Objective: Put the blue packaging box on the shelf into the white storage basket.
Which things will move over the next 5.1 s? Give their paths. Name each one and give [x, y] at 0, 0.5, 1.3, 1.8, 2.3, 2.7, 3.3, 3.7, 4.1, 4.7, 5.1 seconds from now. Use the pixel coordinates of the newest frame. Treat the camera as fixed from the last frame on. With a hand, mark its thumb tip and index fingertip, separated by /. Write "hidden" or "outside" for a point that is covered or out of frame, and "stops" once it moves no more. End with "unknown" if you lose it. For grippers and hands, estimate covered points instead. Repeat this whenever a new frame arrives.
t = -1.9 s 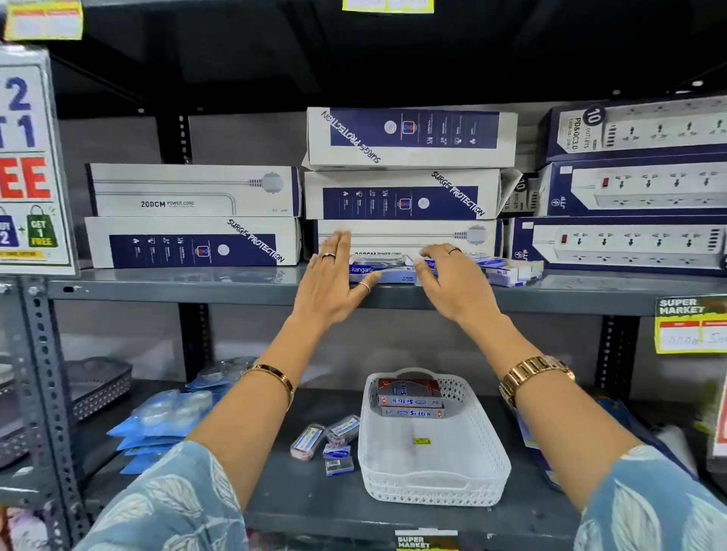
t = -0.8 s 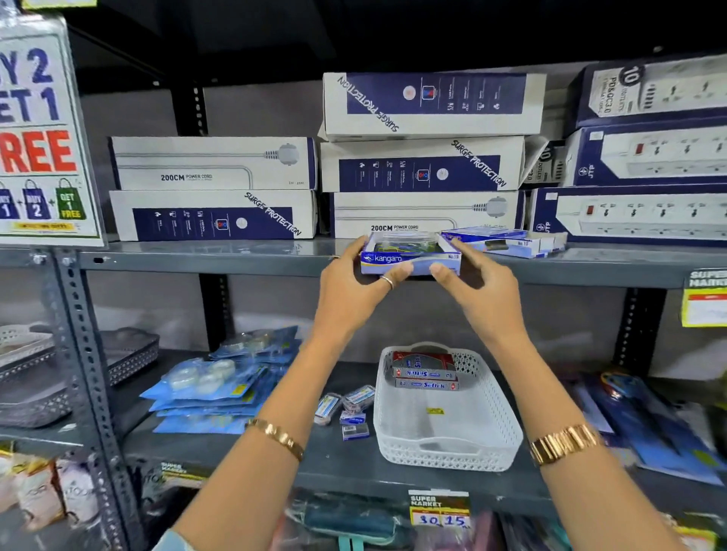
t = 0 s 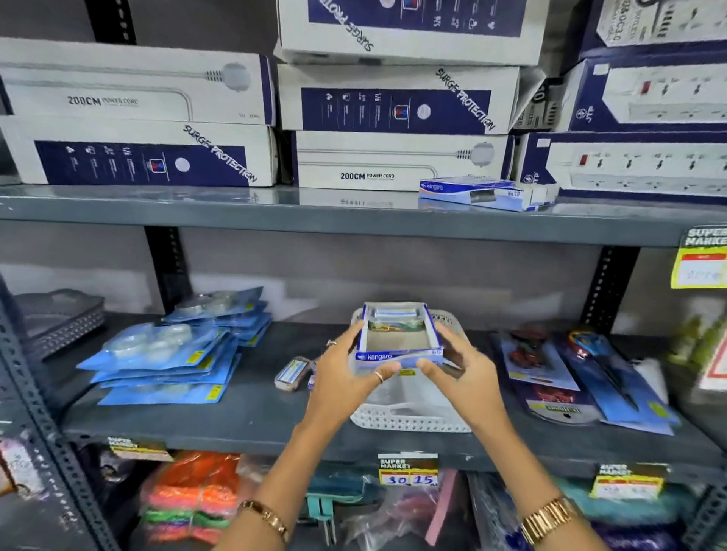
blue Kangaro box holding clear cases: [398, 336] [386, 377] stops
blue Kangaro box full of staple packs: [486, 193] [486, 193] [486, 193] [486, 193] [486, 193] [485, 188] [491, 188] [496, 204] [485, 300] [446, 367] [440, 376]
left hand: [406, 360]/[378, 318] [390, 400]/[372, 350] [389, 341]/[379, 311] [467, 248]/[438, 223] [505, 204]/[450, 168] [523, 200]/[451, 187] [504, 201]/[467, 210] [484, 228]/[474, 213] [452, 348]/[450, 285] [431, 403]/[415, 340] [429, 408]/[423, 349]
right hand: [421, 363]/[433, 324] [406, 404]/[409, 370] [430, 354]/[426, 326] [543, 232]/[553, 211] [548, 196]/[583, 169] [516, 205]/[547, 174] [510, 209]/[529, 197] [494, 228]/[545, 206] [499, 339]/[539, 299] [458, 398]/[470, 353] [456, 398]/[456, 366]

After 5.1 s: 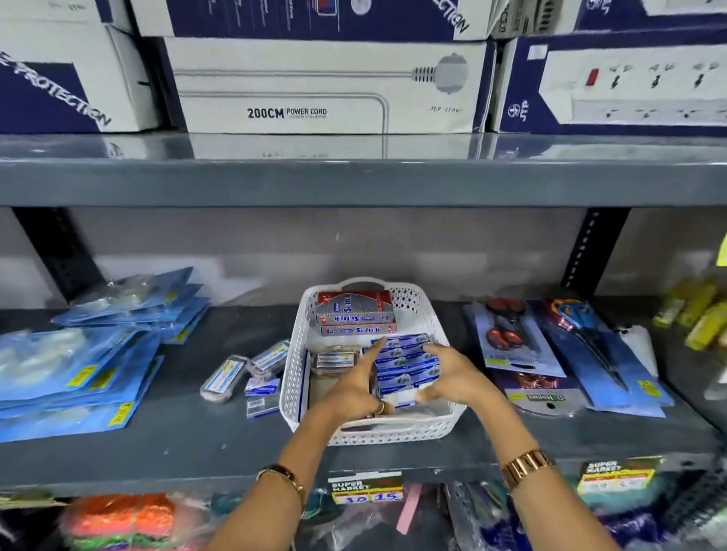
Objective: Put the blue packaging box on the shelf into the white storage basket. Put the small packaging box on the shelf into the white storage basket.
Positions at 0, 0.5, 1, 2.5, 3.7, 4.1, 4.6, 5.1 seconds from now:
small clear plastic case: [270, 358] [270, 358] hidden [246, 344] [319, 362] [326, 379] stops
small blue staple box: [262, 406] [262, 406] [262, 406] [262, 406] [262, 406] [262, 406] [255, 409] [265, 360]
left hand: [390, 414]/[383, 339] [386, 401]/[382, 356] [297, 383]/[287, 340] [243, 416]/[201, 403] [261, 418]/[217, 387] [239, 439]/[201, 396] [235, 443]/[200, 398] [242, 436]/[207, 402]
right hand: [422, 402]/[423, 357] [420, 403]/[413, 373] [387, 372]/[370, 328] [256, 356]/[255, 324] [334, 367]/[321, 358] [268, 386]/[255, 384] [269, 408]/[256, 388] [281, 347]/[261, 343]

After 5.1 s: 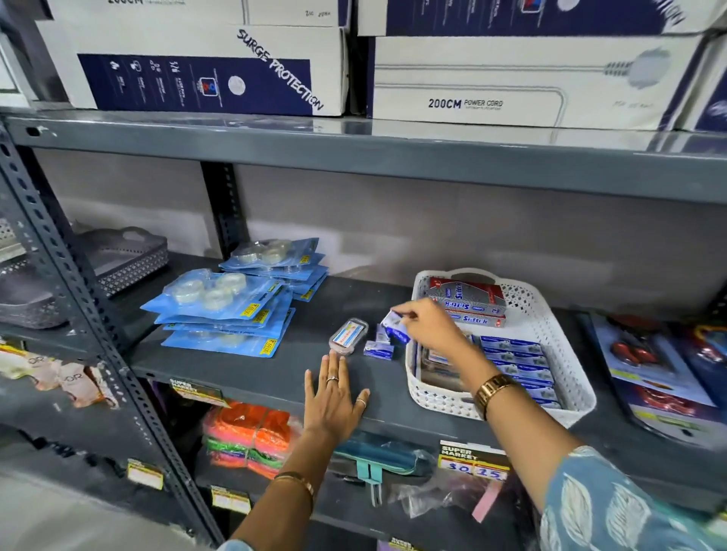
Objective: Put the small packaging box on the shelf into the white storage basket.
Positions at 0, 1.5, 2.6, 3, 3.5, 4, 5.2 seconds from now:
small blue staple box: [395, 326] [519, 380] hidden hidden hidden hidden hidden
small blue staple box: [378, 350] [378, 350] [378, 350] [378, 350] [370, 356] [483, 341] hidden
left hand: [366, 386]/[338, 352] [401, 393]/[375, 360] [358, 383]/[326, 349] [358, 383]/[327, 348] [364, 384]/[329, 353] [408, 396]/[384, 360] [406, 397]/[379, 367]
right hand: [412, 316]/[392, 310] [511, 381]/[516, 385] [374, 344]/[376, 335] [375, 339]/[372, 329] [370, 349]/[359, 336] [490, 342]/[492, 334] [559, 377]/[554, 368]

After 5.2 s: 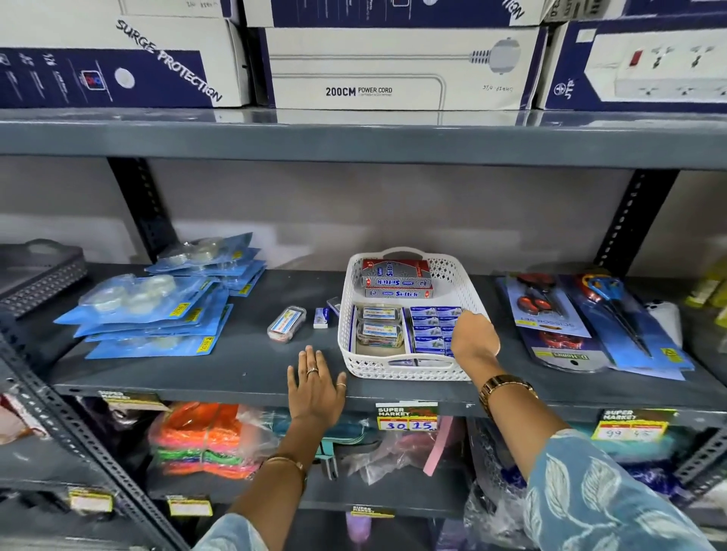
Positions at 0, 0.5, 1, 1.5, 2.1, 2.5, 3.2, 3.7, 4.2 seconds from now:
small blue staple box: [321, 317] [321, 317] [318, 315] [313, 315] [351, 295] [434, 335] hidden hidden hidden
left hand: [341, 370]/[315, 347] [315, 365]/[290, 340] [295, 352]/[268, 324] [294, 353]/[270, 322] [316, 359]/[295, 332] [342, 378]/[322, 349] [342, 383]/[320, 356] [329, 371]/[305, 344] [294, 349]/[268, 322]
right hand: [470, 331]/[467, 325] [370, 300]/[358, 284] [316, 320]/[322, 307] [313, 315]/[328, 309] [361, 299]/[357, 287] [441, 333]/[441, 330] [452, 335]/[454, 330] [402, 313]/[388, 295] [327, 306]/[329, 283]

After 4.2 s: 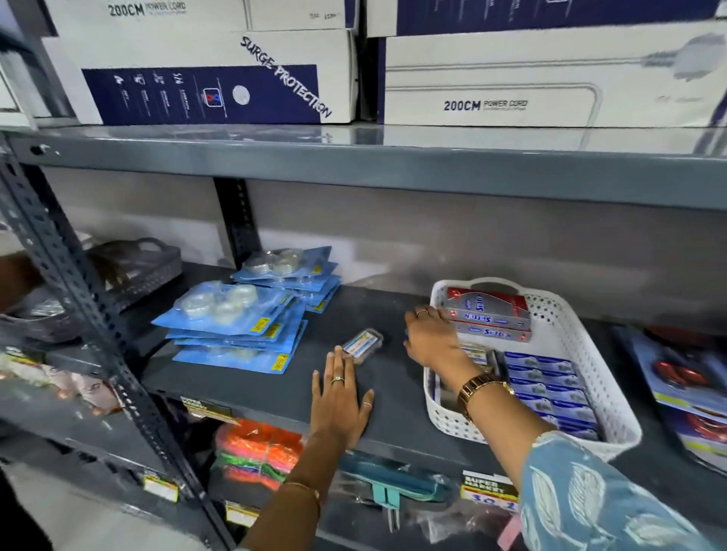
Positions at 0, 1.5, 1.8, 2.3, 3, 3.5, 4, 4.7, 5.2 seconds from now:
small clear plastic case: [361, 344] [361, 344] [361, 344] [361, 344] [361, 344] [361, 344] [361, 344] [368, 355] [412, 328]
small blue staple box: hidden [467, 338] [526, 368] hidden hidden hidden hidden hidden hidden
left hand: [370, 384]/[345, 349] [413, 426]/[393, 386] [445, 454]/[406, 397] [458, 460]/[407, 399] [441, 448]/[407, 400] [422, 444]/[378, 392] [369, 416]/[331, 374] [354, 411]/[330, 370] [392, 418]/[362, 381]
right hand: [408, 339]/[412, 313] [478, 333]/[470, 341] [535, 363]/[528, 371] [592, 403]/[587, 392] [589, 410]/[592, 390] [531, 378]/[522, 367] [414, 340]/[392, 327] [374, 369]/[368, 340] [410, 342]/[417, 314]

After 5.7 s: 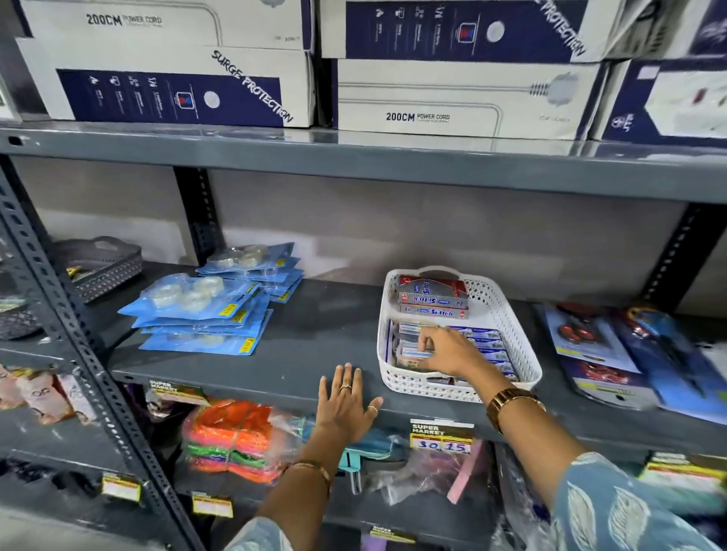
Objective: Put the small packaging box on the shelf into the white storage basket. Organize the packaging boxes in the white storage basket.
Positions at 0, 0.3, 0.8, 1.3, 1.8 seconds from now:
left hand: [377, 394]/[354, 364] [377, 395]/[354, 365] [364, 365]/[350, 341] [418, 358]/[416, 337] [422, 372]/[420, 344]
right hand: [419, 364]/[422, 354] [424, 369]/[414, 362] [445, 348]/[427, 346] [482, 374]/[468, 347] [478, 377]/[466, 340]

